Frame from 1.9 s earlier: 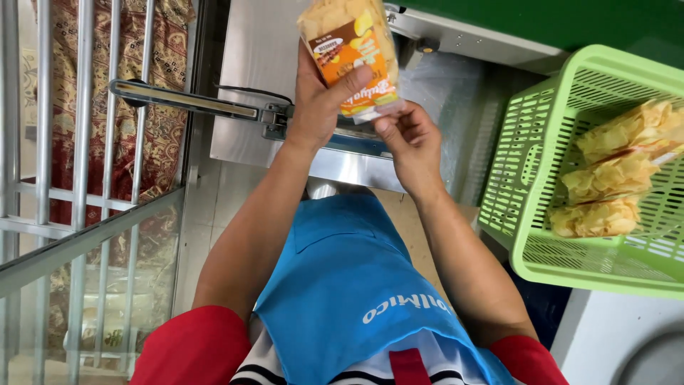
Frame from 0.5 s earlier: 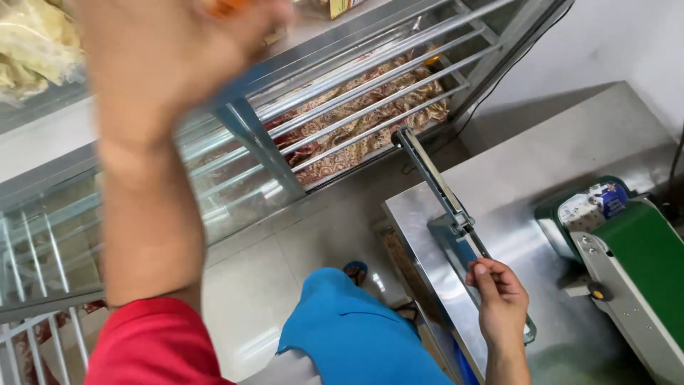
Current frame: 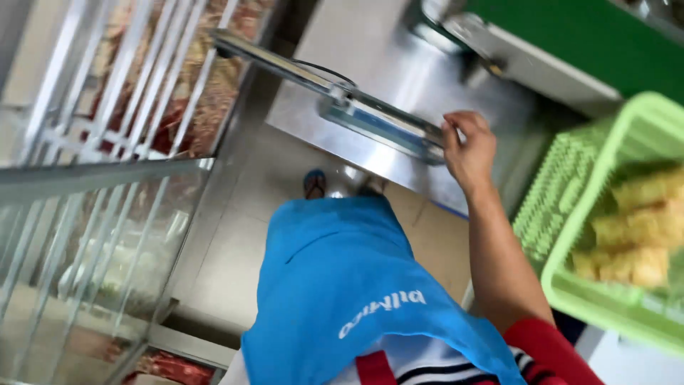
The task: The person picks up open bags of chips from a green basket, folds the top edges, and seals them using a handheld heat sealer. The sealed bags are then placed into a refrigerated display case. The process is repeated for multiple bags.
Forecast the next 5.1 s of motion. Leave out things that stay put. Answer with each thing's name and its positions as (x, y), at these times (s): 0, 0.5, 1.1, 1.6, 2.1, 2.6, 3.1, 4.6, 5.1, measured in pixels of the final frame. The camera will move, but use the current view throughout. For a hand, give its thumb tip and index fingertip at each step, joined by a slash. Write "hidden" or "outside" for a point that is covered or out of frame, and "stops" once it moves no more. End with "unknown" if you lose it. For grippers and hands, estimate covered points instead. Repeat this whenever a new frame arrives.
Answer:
orange-labeled bag of chips: (620, 266) (620, 266) (620, 266) (620, 266) (620, 266) (620, 266) (630, 263) (613, 242) (634, 223)
blue lever heat sealer: (363, 115) (363, 115) (373, 117) (380, 118) (396, 121) (408, 126) (411, 122) (400, 120) (397, 119)
right hand: (441, 122)/(441, 117) (414, 126)/(415, 123) (399, 120)/(401, 118) (440, 140)/(444, 134) (454, 146)/(457, 139) (561, 163)/(557, 156) (670, 250)/(675, 246) outside/(681, 247) outside

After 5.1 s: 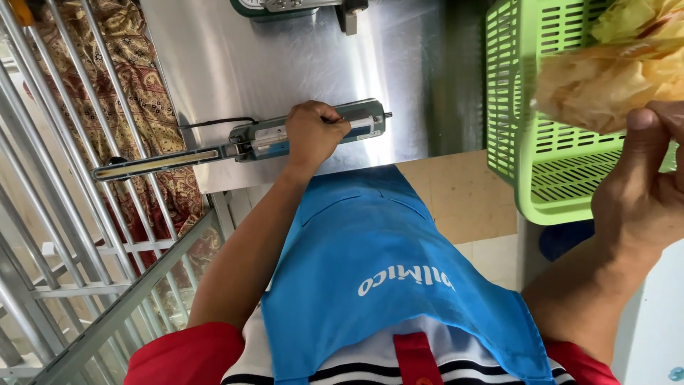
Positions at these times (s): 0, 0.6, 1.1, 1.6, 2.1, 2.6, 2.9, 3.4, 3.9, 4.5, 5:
orange-labeled bag of chips: (607, 88) (467, 82) (450, 89) (423, 87) (415, 108) (399, 112) (351, 131) (347, 27) outside outside outside
blue lever heat sealer: (289, 132) (288, 132) (293, 133) (294, 138) (307, 131) stops
left hand: (344, 124)/(341, 122) (339, 125)/(339, 121) (337, 136)/(331, 117) (313, 156)/(305, 129) (310, 160)/(307, 131) (333, 174)/(323, 138) (316, 184)/(291, 83) (346, 90)/outside outside outside outside
right hand: (649, 113)/(645, 114) (506, 87)/(511, 87) (482, 101)/(488, 100) (444, 112)/(448, 110) (415, 141)/(418, 137) (379, 159)/(382, 156) (339, 163)/(335, 158) (345, 118)/(367, 27) outside outside outside

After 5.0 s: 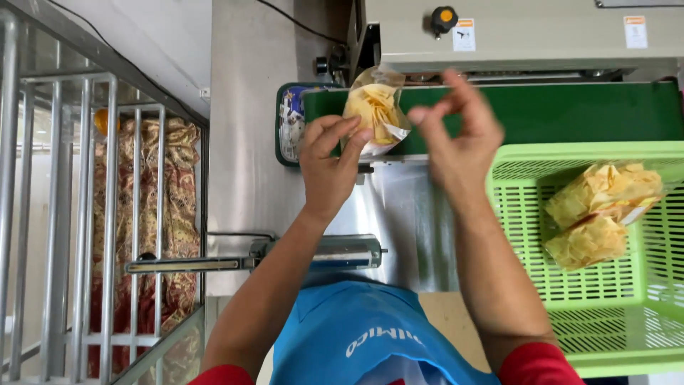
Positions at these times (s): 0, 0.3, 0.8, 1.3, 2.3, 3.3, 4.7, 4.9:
orange-labeled bag of chips: (375, 112) (368, 123) (368, 123) (367, 126) (368, 139) (376, 141) (377, 149) (381, 152)
left hand: (369, 133)/(359, 115) (363, 147)/(358, 138) (354, 147)/(352, 138) (367, 151)/(360, 142) (352, 142)/(352, 125) (381, 134)/(376, 127) (367, 139)/(373, 126) (377, 143)/(377, 139)
right hand: (410, 110)/(442, 73) (374, 102)/(378, 67) (392, 100)/(400, 70) (379, 148)/(381, 140) (380, 146)/(384, 137) (385, 133)/(387, 126) (393, 141)/(398, 137) (393, 147)/(395, 143)

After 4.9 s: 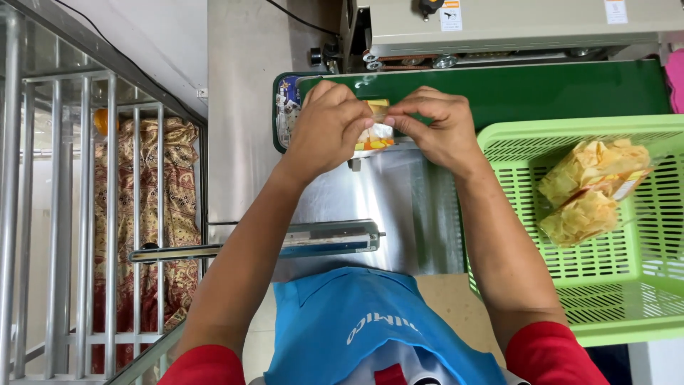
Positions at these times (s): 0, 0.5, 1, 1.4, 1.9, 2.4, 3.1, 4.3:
orange-labeled bag of chips: (374, 126) (366, 143) (352, 180) (307, 188) (301, 197) (300, 202) (296, 202) (285, 202)
left hand: (370, 119)/(370, 116) (365, 129)/(366, 129) (348, 171)/(348, 169) (307, 203)/(304, 203) (304, 229)/(297, 230) (296, 242)/(295, 241) (293, 265)/(295, 248) (297, 270)/(301, 244)
right hand: (385, 119)/(387, 114) (382, 131)/(378, 134) (370, 175)/(370, 170) (324, 206)/(323, 207) (314, 236)/(312, 239) (309, 247)/(304, 248) (311, 249)/(306, 247) (282, 195)/(283, 168)

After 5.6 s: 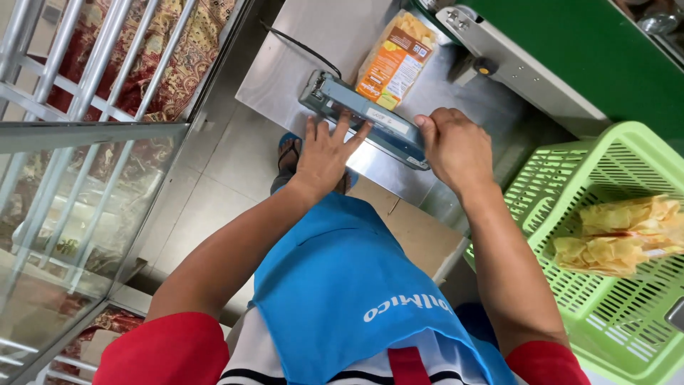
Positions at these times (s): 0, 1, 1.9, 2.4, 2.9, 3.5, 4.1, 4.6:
orange-labeled bag of chips: (397, 61) (394, 68) (395, 68) (395, 66) (391, 48) (397, 56) (399, 66) (395, 65)
blue lever heat sealer: (369, 121) (369, 123) (369, 125) (371, 125) (343, 103) (355, 119) stops
left hand: (341, 149)/(370, 126) (349, 165)/(368, 125) (351, 162)/(371, 126) (350, 165)/(368, 127) (336, 146)/(370, 122) (324, 149)/(343, 134) (419, 64)/(383, 21) (418, 62)/(396, 41)
right hand: (416, 120)/(432, 131) (428, 117)/(423, 120) (433, 116)/(428, 122) (441, 118)/(433, 128) (437, 73)/(364, 0) (360, 97)/(339, 77) (381, 125)/(381, 119) (389, 125)/(381, 116)

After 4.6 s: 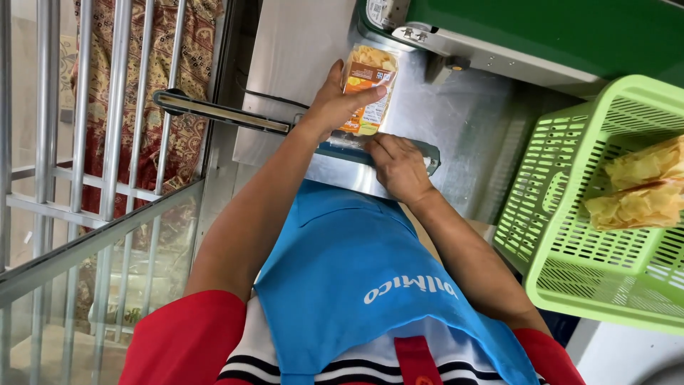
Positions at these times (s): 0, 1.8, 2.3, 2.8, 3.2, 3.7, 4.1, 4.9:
orange-labeled bag of chips: (367, 91) hidden outside hidden hidden hidden hidden hidden
orange-labeled bag of chips: (636, 206) (636, 206) (636, 206) (636, 206) (624, 207) (661, 111) (514, 8) (507, 5)
right hand: (378, 148)/(367, 143) (329, 168)/(327, 162) (402, 164)/(401, 155) (533, 196)/(530, 189) (656, 219)/outside outside (610, 66)/(673, 11) (516, 37)/outside

